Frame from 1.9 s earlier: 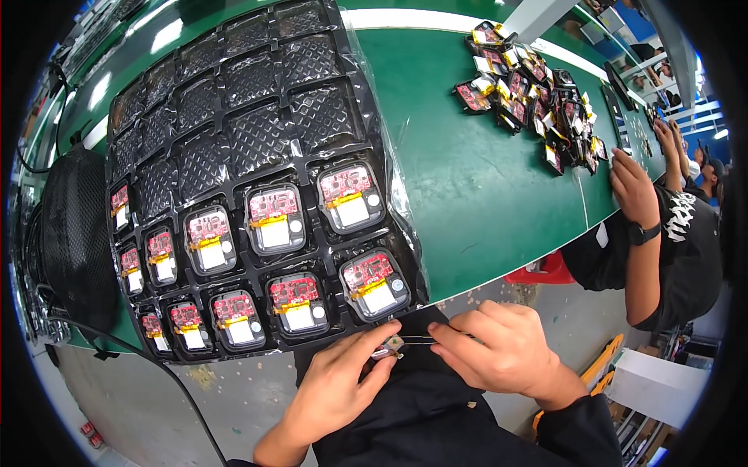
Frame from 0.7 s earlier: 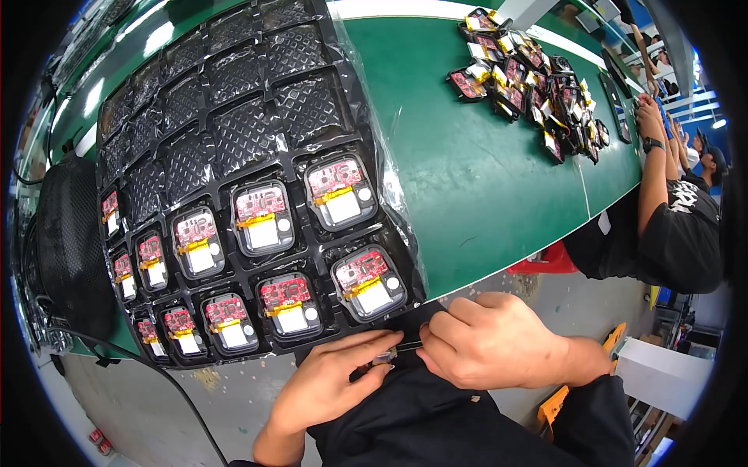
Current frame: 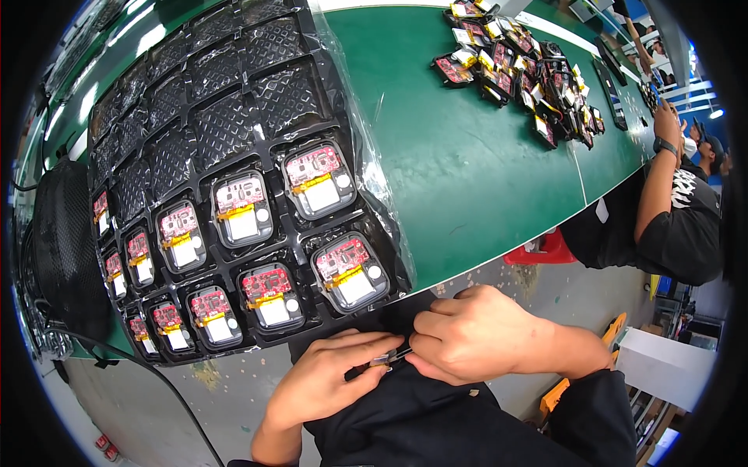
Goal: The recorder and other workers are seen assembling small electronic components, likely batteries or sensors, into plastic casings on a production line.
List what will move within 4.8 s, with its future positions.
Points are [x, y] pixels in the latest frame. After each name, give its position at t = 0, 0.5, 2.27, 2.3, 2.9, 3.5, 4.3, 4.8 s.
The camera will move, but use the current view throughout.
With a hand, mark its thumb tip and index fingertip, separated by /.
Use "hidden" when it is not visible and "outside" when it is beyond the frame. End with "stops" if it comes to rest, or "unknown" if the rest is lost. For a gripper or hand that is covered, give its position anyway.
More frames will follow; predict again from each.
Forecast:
metal tweezers: [403, 353] [448, 331] [453, 290] [453, 292] [408, 325] [420, 334] [419, 354] [434, 348]
black watch casing with red circuit board and battery: [385, 357] [375, 349] [392, 348] [393, 347] [388, 344] [382, 341] stops
left hand: [383, 371]/[398, 339] [375, 370]/[381, 327] [397, 367]/[396, 322] [398, 366]/[396, 321] [398, 353]/[398, 317] [387, 342]/[389, 317] [390, 347]/[390, 305] [384, 350]/[389, 302]
right hand: [416, 357]/[439, 346] [469, 340]/[483, 331] [462, 300]/[485, 287] [459, 300]/[482, 287] [403, 339]/[417, 326] [412, 345]/[405, 329] [404, 339]/[393, 322] [406, 342]/[397, 323]

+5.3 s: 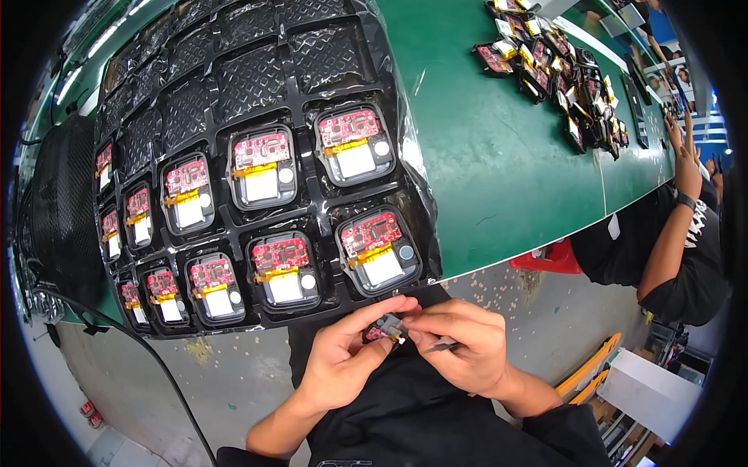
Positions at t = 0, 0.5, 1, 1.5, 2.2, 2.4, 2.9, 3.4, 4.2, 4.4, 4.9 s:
metal tweezers: [442, 347] [440, 351] [444, 346] [440, 355] [423, 337] [426, 338] [423, 331] [408, 338] [428, 310] [435, 306] [464, 335]
black watch casing with red circuit board and battery: [387, 329] [387, 332] [388, 329] [385, 325] [382, 326] [384, 326] [387, 325] [383, 322] [390, 322] [400, 315] [436, 347]
left hand: [389, 342]/[402, 297] [389, 343]/[403, 298] [387, 347]/[401, 291] [389, 344]/[398, 289] [390, 342]/[399, 287] [391, 341]/[400, 287] [390, 342]/[404, 286] [384, 337]/[394, 285] [383, 339]/[385, 272] [384, 332]/[384, 282] [423, 369]/[431, 334]
right hand: [414, 336]/[408, 314] [411, 338]/[407, 319] [414, 331]/[410, 314] [411, 334]/[406, 321] [410, 323]/[398, 310] [410, 321]/[403, 310] [416, 319]/[407, 307] [415, 320]/[400, 307] [402, 322]/[401, 300] [409, 312]/[409, 296] [448, 342]/[445, 324]

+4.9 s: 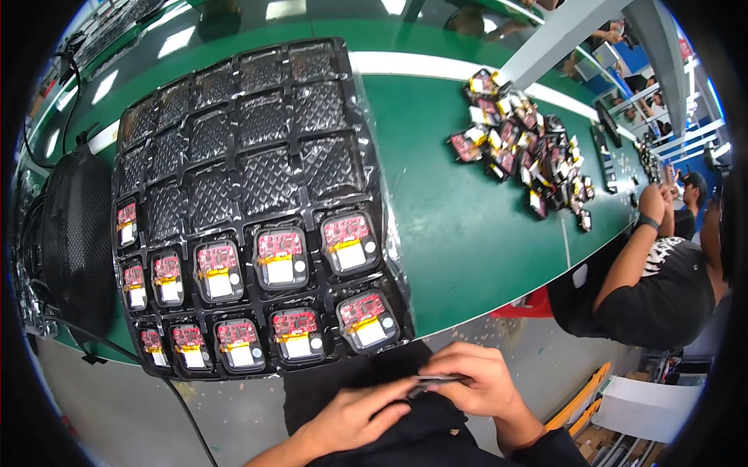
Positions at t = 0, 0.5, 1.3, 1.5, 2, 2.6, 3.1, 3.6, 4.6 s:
metal tweezers: [442, 378] [459, 242] [493, 231] [482, 235] [531, 339] [495, 421] [498, 429] [445, 377] [432, 366]
black watch casing with red circuit board and battery: [417, 389] [430, 255] [434, 237] stops
black watch casing with red circuit board and battery: [465, 146] [465, 146] [470, 208] [467, 210] [479, 301] [425, 399] [418, 422] [386, 398] [389, 387]
left hand: [406, 409]/[412, 379] [424, 412]/[438, 395] unknown
right hand: [428, 385]/[425, 370] [446, 258]/[452, 225] [488, 235]/[495, 203] [474, 243]/[489, 207] [466, 325]/[498, 273] [432, 414]/[445, 364] [440, 461]/[442, 389] [418, 403]/[432, 365] [403, 386]/[406, 364]

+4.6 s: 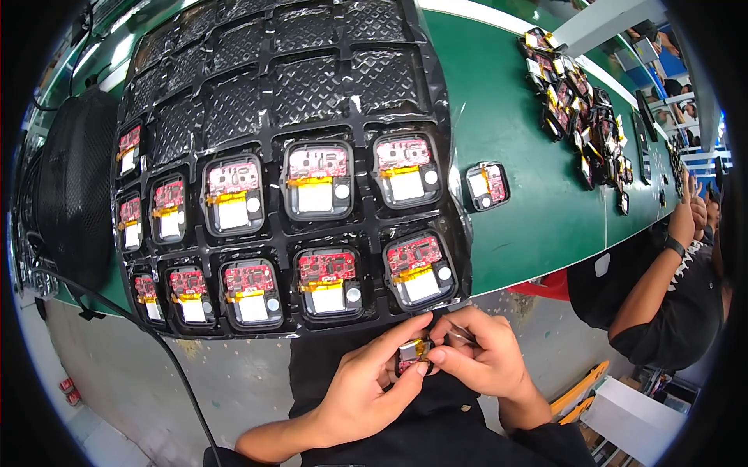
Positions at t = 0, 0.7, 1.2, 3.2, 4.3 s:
metal tweezers: [460, 335] [461, 329] [460, 326] [429, 341] [416, 337]
black watch casing with red circuit board and battery: [414, 356] [413, 357] [415, 349] [402, 338] [393, 339]
left hand: [419, 369]/[423, 316] [424, 365]/[427, 314] [421, 361]/[426, 315] [410, 347]/[407, 322] [403, 343]/[392, 324]
right hand: [427, 356]/[432, 331] [428, 350]/[429, 332] [431, 339]/[433, 320] [432, 357]/[436, 333] [424, 353]/[427, 331]

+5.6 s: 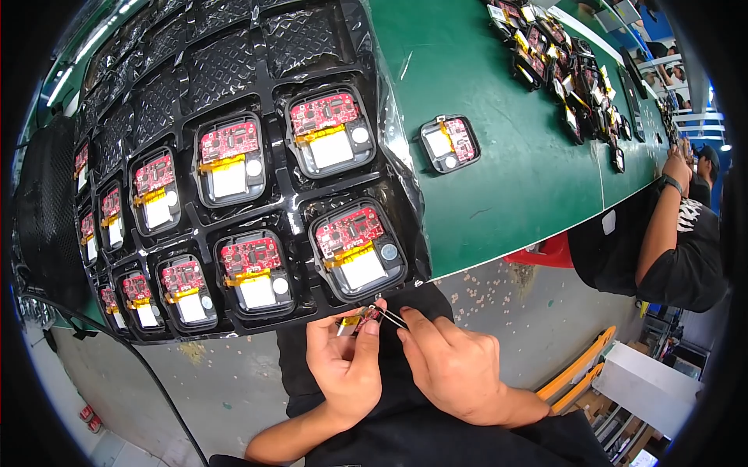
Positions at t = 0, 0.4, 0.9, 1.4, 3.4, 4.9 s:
metal tweezers: [395, 319] [402, 324] hidden hidden hidden [478, 321]
black watch casing with red circuit board and battery: hidden hidden hidden hidden [537, 188] [402, 377]
left hand: [375, 324]/[353, 304] [381, 327]/[352, 308] [415, 367]/[402, 378] [426, 423]/[364, 447] [415, 353]/[434, 364] [420, 399]/[384, 343]
right hand: [402, 334]/[410, 312] [410, 343]/[414, 313] [444, 363]/[441, 350] unknown

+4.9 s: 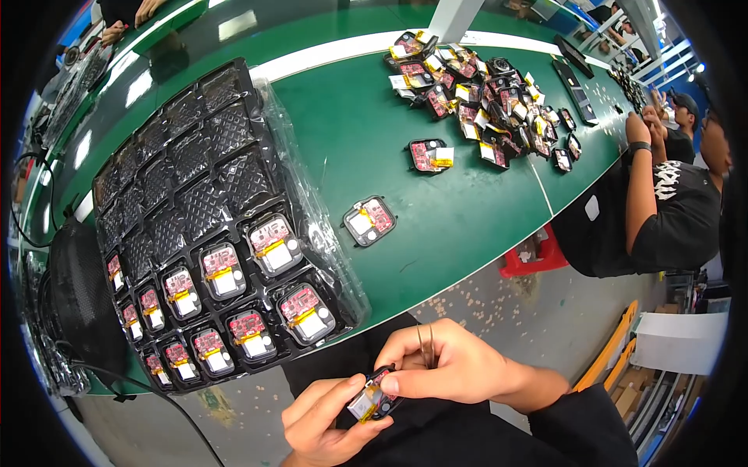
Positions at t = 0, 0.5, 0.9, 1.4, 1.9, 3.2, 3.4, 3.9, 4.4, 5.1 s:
metal tweezers: [427, 347] [416, 338] [423, 347] [444, 334] [455, 335] [384, 364] [385, 350] [385, 345] [381, 354] [384, 348]
black watch casing with red circuit board and battery: [374, 397] [370, 389] [374, 389] [366, 397] [346, 387] [361, 356] [366, 356] [364, 358] stops
left hand: [396, 413]/[356, 373] [391, 407]/[354, 364] [396, 411]/[359, 364] [336, 408]/[367, 369] [312, 389]/[355, 358] [365, 365]/[363, 341] [372, 368]/[363, 337] [368, 370]/[361, 338] stops
right hand: [381, 383]/[377, 382] [376, 373]/[373, 374] [385, 379]/[372, 376] [418, 351]/[394, 346] [423, 349]/[408, 334] [414, 362]/[380, 347] [419, 352]/[397, 339] [413, 350]/[402, 335] [404, 351]/[400, 341] [412, 346]/[404, 340]

